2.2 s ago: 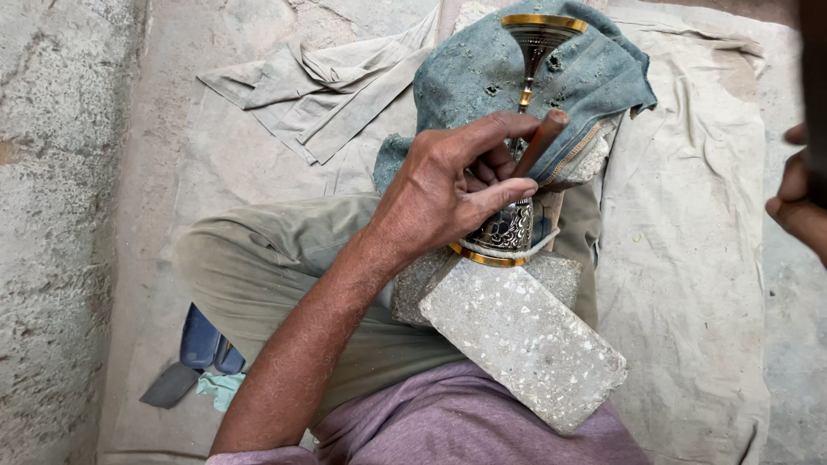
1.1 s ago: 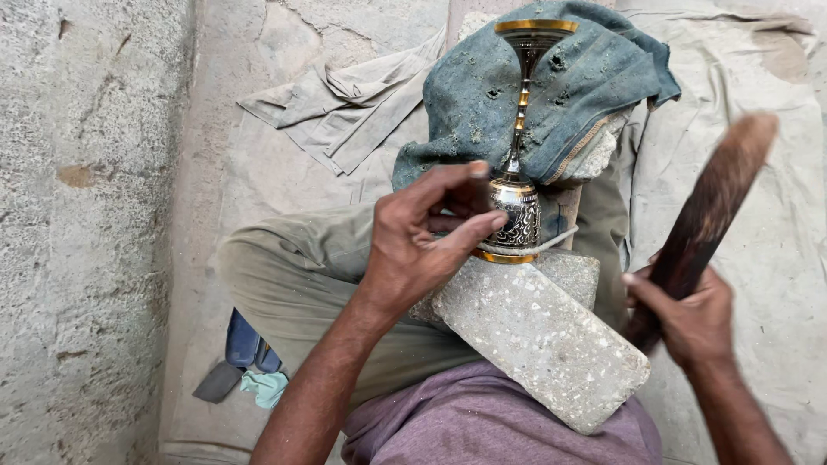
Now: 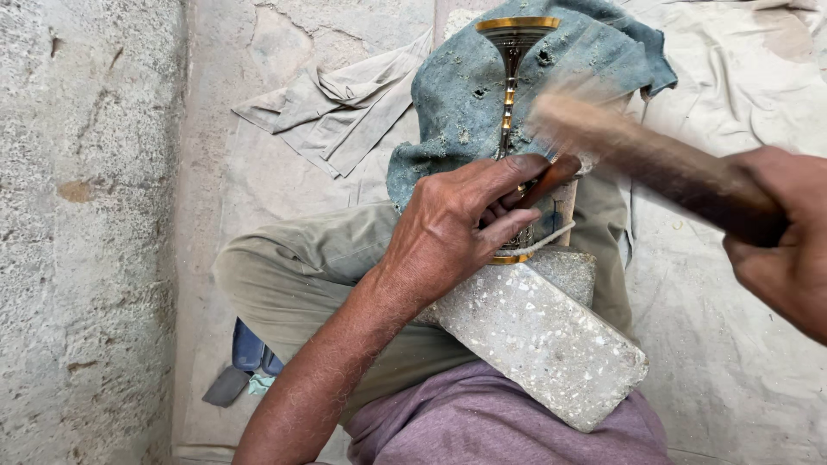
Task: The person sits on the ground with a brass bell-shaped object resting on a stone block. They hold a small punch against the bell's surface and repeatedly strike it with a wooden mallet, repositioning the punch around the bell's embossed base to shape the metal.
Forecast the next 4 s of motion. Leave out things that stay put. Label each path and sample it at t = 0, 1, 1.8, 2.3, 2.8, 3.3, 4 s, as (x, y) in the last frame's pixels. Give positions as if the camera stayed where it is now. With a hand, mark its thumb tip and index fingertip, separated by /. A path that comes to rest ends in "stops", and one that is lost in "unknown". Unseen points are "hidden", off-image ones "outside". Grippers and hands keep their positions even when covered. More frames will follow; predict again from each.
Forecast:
small brown-handled punch: (544, 185) (538, 174) (537, 171) (534, 170) (531, 170) (529, 171) (471, 164)
dark wooden mallet stick: (665, 171) (795, 100) (678, 109) (808, 115) (770, 86) (718, 92) (687, 93)
left hand: (536, 222)/(542, 157) (534, 211)/(538, 146) (532, 209)/(531, 144) (533, 206)/(529, 142) (531, 208)/(525, 140) (531, 203)/(523, 139) (504, 184)/(472, 145)
right hand: (723, 207)/(719, 174) (714, 145)/(717, 133) (710, 186)/(716, 152) (728, 190)/(747, 138) (757, 179)/(753, 131) (786, 171)/(783, 148) (758, 158)/(772, 118)

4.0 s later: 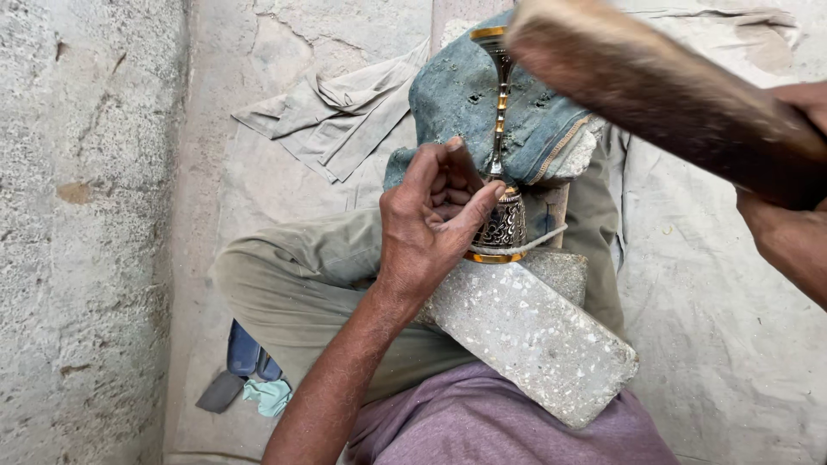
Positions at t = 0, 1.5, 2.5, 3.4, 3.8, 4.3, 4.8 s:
small brown-handled punch: (467, 168) (487, 159) (491, 159) (474, 164) (495, 163) (489, 156) (515, 178)
dark wooden mallet stick: (672, 101) (655, 57) (715, 56) (628, 78) (751, 69) (650, 129) (756, 175)
left hand: (498, 188)/(467, 150) (504, 188)/(486, 133) (504, 188)/(486, 138) (500, 189)/(477, 150) (510, 196)/(494, 143) (503, 188)/(492, 130) (521, 218)/(530, 154)
right hand: (741, 163)/(752, 125) (734, 121)/(701, 87) (667, 93)/(645, 58) (723, 133)/(726, 89) (744, 152)/(707, 123) (750, 169)/(737, 144) (669, 248)/(686, 214)

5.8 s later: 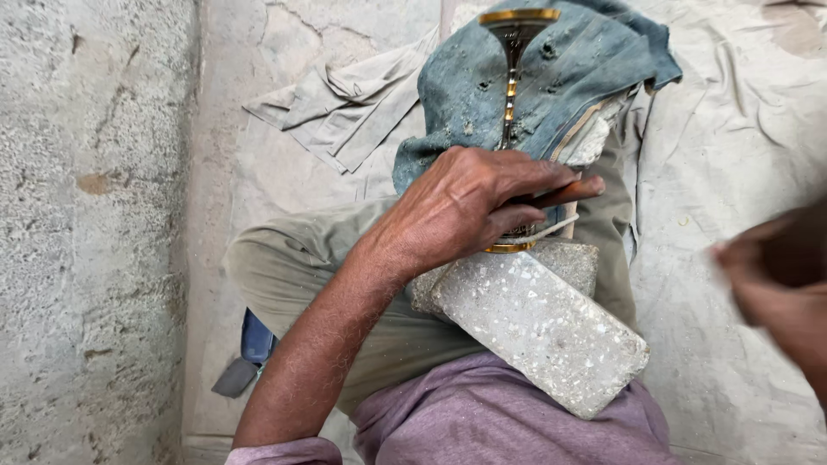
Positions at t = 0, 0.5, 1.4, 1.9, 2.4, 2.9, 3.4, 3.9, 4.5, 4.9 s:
small brown-handled punch: (558, 195) (396, 191) hidden hidden (441, 219) (386, 210) (462, 186) (527, 189) (530, 181) (531, 177)
dark wooden mallet stick: (791, 245) (619, 250) (587, 251) (587, 249) (588, 252) (584, 256) (593, 257) (640, 235) (684, 173) (639, 195)
engraved brass bell-shaped goblet: (507, 129) (507, 129) (493, 143) (493, 139) (504, 136) stops
left hand: (537, 231)/(590, 181) (411, 189)/(409, 178) (463, 209)/(461, 171) (480, 207)/(459, 167) (467, 250)/(468, 222) (407, 212)/(413, 195) (476, 213)/(477, 187) (522, 223)/(542, 170) (519, 213)/(534, 151) (518, 213)/(530, 152)
right hand: (717, 241)/(732, 255) (584, 286)/(591, 268) (558, 275)/(568, 259) (562, 275)/(574, 252) (562, 274)/(573, 254) (559, 282)/(570, 260) (563, 292)/(571, 279) (607, 291)/(631, 253) (679, 251)/(694, 225) (688, 258)/(687, 207)

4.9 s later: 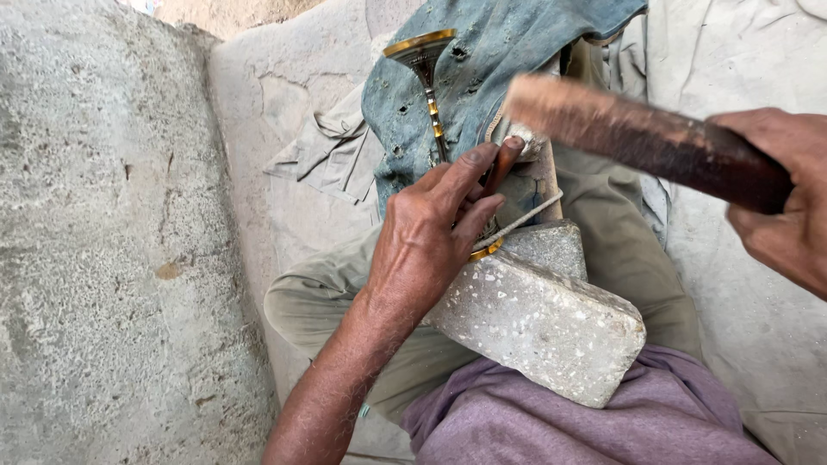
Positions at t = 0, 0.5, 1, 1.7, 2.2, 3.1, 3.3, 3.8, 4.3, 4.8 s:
small brown-handled punch: (500, 168) (505, 169) (513, 172) (521, 173) (349, 200) (471, 173) (502, 155) (504, 151) (510, 150) (516, 146)
dark wooden mallet stick: (650, 142) (701, 98) (768, 105) (695, 152) (781, 298) (811, 236) (802, 155) (707, 85) (693, 125) (704, 106)
left hand: (498, 206)/(489, 146) (501, 208)/(501, 145) (509, 208)/(509, 140) (509, 215)/(517, 147) (373, 220)/(334, 177) (487, 199)/(473, 151) (509, 191)/(502, 130) (508, 183)/(496, 123) (513, 183)/(504, 121) (521, 184)/(519, 115)
right hand: (731, 197)/(708, 141) (710, 189)/(709, 135) (723, 200)/(735, 187) (717, 210)/(721, 177) (695, 291)/(729, 262) (691, 276)/(708, 256) (721, 243)/(754, 217) (717, 189)/(729, 135) (737, 184)/(719, 130) (737, 188)/(754, 145)

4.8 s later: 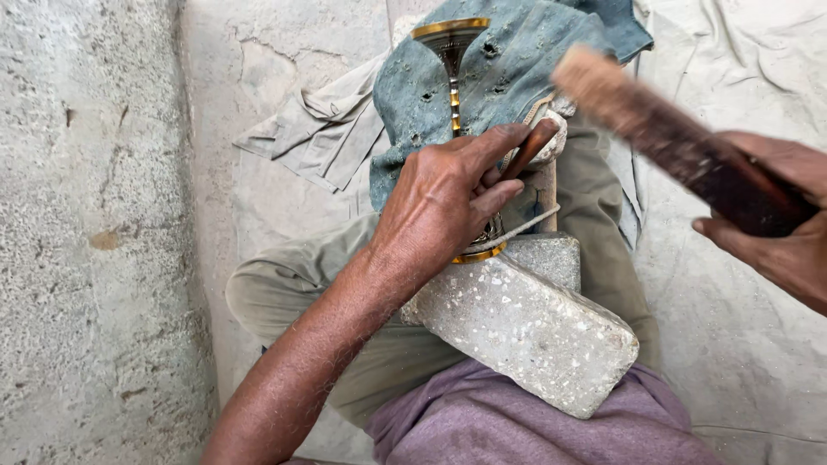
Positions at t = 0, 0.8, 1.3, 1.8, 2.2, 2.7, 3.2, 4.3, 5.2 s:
small brown-handled punch: (523, 154) (531, 156) (535, 160) (373, 193) (468, 165) (515, 157) (540, 164) (548, 185) (556, 201)
dark wooden mallet stick: (681, 145) (773, 138) (735, 144) (748, 322) (744, 275) (685, 241) (635, 269) (631, 233) (634, 250)
left hand: (521, 192)/(531, 124) (523, 194)/(542, 123) (526, 198)/(548, 133) (396, 212)/(379, 175) (481, 201)/(468, 150) (514, 199)/(516, 134) (532, 204)/(548, 144) (556, 190)/(547, 175) (589, 207)/(534, 199)
right hand: (700, 222)/(719, 185) (691, 227)/(717, 196) (689, 223)/(717, 177) (648, 304)/(669, 275) (672, 280)/(687, 253) (663, 264)/(663, 234) (612, 301)/(627, 266) (619, 308)/(624, 269) (618, 310)/(629, 277)

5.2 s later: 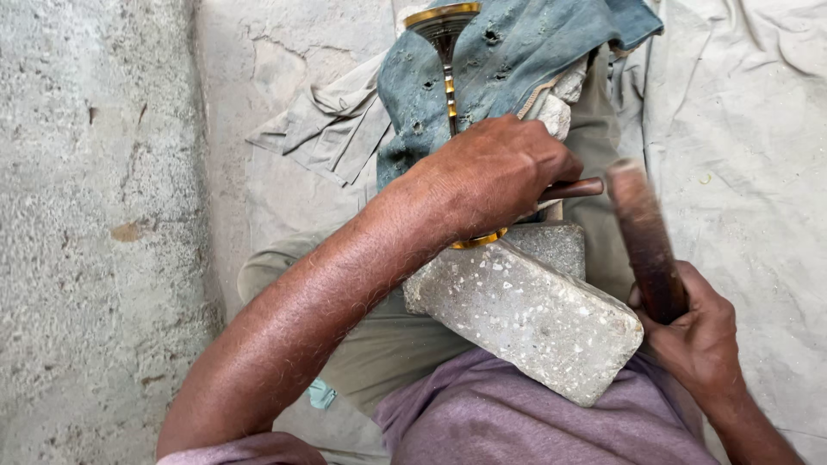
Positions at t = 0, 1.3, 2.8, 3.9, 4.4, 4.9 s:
small brown-handled punch: (562, 190) (515, 154) (529, 156) (454, 162) (546, 155) (563, 166)
dark wooden mallet stick: (646, 242) (680, 141) (796, 119) (802, 178) outside (809, 133)
left hand: (595, 195)/(540, 188) (512, 188)/(507, 126) (525, 187)/(538, 123) (476, 193)/(465, 156) (543, 204)/(559, 124) (545, 210)/(582, 139)
right hand: (629, 303)/(641, 269) (726, 208)/(737, 167) (707, 200)/(737, 173) (715, 248)/(746, 217) (730, 253)/(760, 218) (743, 229)/(760, 193)

